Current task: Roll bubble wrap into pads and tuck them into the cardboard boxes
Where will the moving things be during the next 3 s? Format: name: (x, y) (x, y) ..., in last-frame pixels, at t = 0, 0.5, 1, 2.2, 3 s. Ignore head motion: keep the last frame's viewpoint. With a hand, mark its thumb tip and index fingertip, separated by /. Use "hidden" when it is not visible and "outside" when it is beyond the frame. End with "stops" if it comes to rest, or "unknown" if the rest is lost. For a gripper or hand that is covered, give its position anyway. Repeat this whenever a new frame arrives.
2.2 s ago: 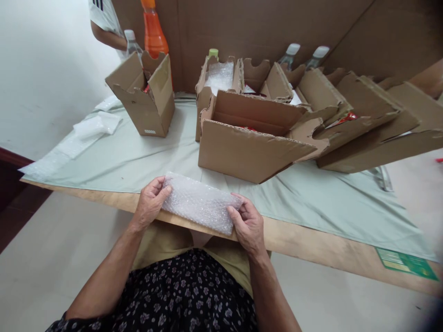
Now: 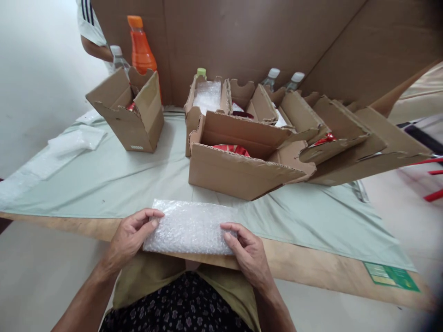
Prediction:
bubble wrap sheet: (192, 228) (275, 126) (256, 134) (256, 105) (286, 109)
left hand: (158, 219)/(161, 217) (195, 154)/(203, 125) (215, 125)/(216, 118) (242, 116)/(251, 120) (295, 117)/(292, 103)
right hand: (226, 232)/(219, 228) (296, 176)/(319, 143) (296, 139)/(279, 139) (305, 112)/(299, 85) (283, 115)/(262, 121)

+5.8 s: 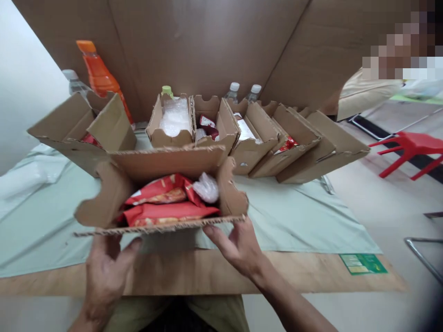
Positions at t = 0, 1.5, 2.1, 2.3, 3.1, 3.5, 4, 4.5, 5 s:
bubble wrap sheet: (206, 188) (147, 195) (143, 159) (139, 154) hidden hidden hidden hidden hidden
cardboard box with red snack packets: (170, 198) (126, 176) (128, 152) (130, 149) (123, 130) stops
cardboard box with red and pink snack packets: (87, 134) (87, 134) (87, 134) (87, 134) (87, 134) (87, 134) (83, 133) (22, 187) (138, 203)
left hand: (141, 229)/(126, 209) (109, 202)/(115, 180) (124, 182)/(127, 173) (120, 177)/(123, 170) (154, 184)/(154, 169) (142, 211)/(148, 194) (65, 210)/(74, 205) (31, 218)/(9, 211) (114, 236)/(109, 218)
right hand: (205, 222)/(211, 186) (157, 226)/(162, 194) (157, 191)/(164, 168) (161, 194)/(162, 174) (160, 192)/(156, 184) (156, 192)/(152, 189) (92, 138)/(87, 135) (105, 189)/(105, 194) (189, 232)/(189, 206)

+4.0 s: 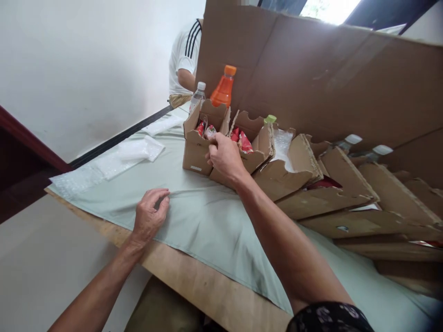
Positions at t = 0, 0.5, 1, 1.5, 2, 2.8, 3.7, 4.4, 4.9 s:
cardboard box with red and pink snack packets: (204, 138) (202, 187) (268, 240) (295, 223) (297, 228) stops
bubble wrap sheet: (134, 148) (134, 148) (134, 148) (134, 148) (130, 149) (270, 317) (239, 280) (252, 305) (244, 298)
left hand: (166, 196)/(171, 194) (147, 192)/(133, 179) (202, 245)/(197, 222) (195, 200)/(194, 181) (139, 156)/(141, 154) (259, 316)/(250, 307) (229, 259)/(229, 241) (200, 269)/(200, 250) (222, 295)/(229, 266)
right hand: (210, 145)/(204, 140) (243, 210)/(234, 212) (293, 293)/(279, 254) (287, 262)/(288, 251) (284, 262)/(283, 260) outside/(280, 318) (267, 304)/(251, 283) outside/(328, 331) (267, 313)/(270, 282)

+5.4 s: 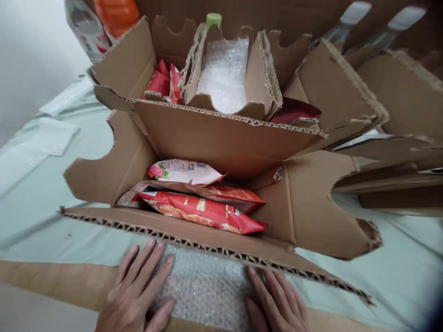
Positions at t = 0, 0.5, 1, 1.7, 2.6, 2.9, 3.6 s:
bubble wrap sheet: (206, 290) outside outside outside outside outside outside
left hand: (162, 291)/(173, 261) (152, 305)/(162, 277) (134, 322)/(150, 308) (145, 259)/(165, 243) outside/(145, 307) outside outside/(155, 312)
right hand: (254, 300)/(252, 273) outside/(272, 304) outside outside outside outside (177, 330)/(167, 316)

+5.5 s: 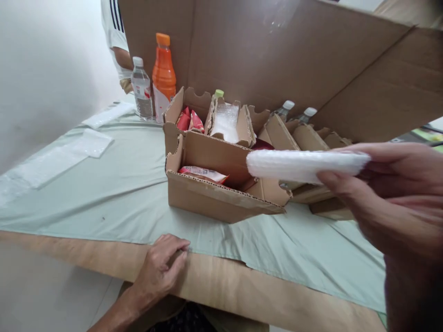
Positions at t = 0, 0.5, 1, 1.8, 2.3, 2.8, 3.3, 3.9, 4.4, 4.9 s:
cardboard box with red and pink snack packets: (220, 182) (220, 182) (220, 182) (225, 197) (186, 195) (138, 199) (116, 166) (133, 131) (145, 123) (146, 123)
bubble wrap sheet: hidden (250, 172) (247, 181) (243, 195) (214, 188) (180, 193) (145, 174) hidden hidden hidden
left hand: (182, 249)/(190, 246) (181, 247)/(190, 245) (182, 247)/(190, 247) (189, 221)/(182, 200) (148, 221)/(138, 194) (101, 201)/(99, 183) (110, 207)/(108, 189) (129, 164)/(126, 149) (139, 162)/(137, 144) (136, 159)/(138, 149)

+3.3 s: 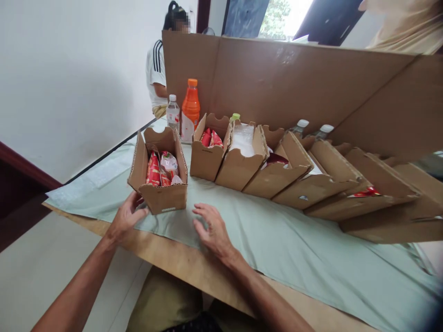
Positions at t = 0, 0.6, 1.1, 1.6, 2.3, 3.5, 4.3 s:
cardboard box with red and pink snack packets: (161, 172) (170, 148) (178, 142) stops
left hand: (151, 204)/(149, 191) (164, 172)/(161, 161) (170, 172)/(169, 158) (167, 170)/(169, 161) (167, 167)/(169, 162) (230, 214)/(228, 207) (240, 204)/(243, 202)
right hand: (193, 222)/(187, 212) (202, 215)/(197, 210) (204, 212)/(199, 211) (204, 212)/(199, 211) (203, 213)/(197, 211) (212, 256)/(212, 235) (232, 275)/(224, 264)

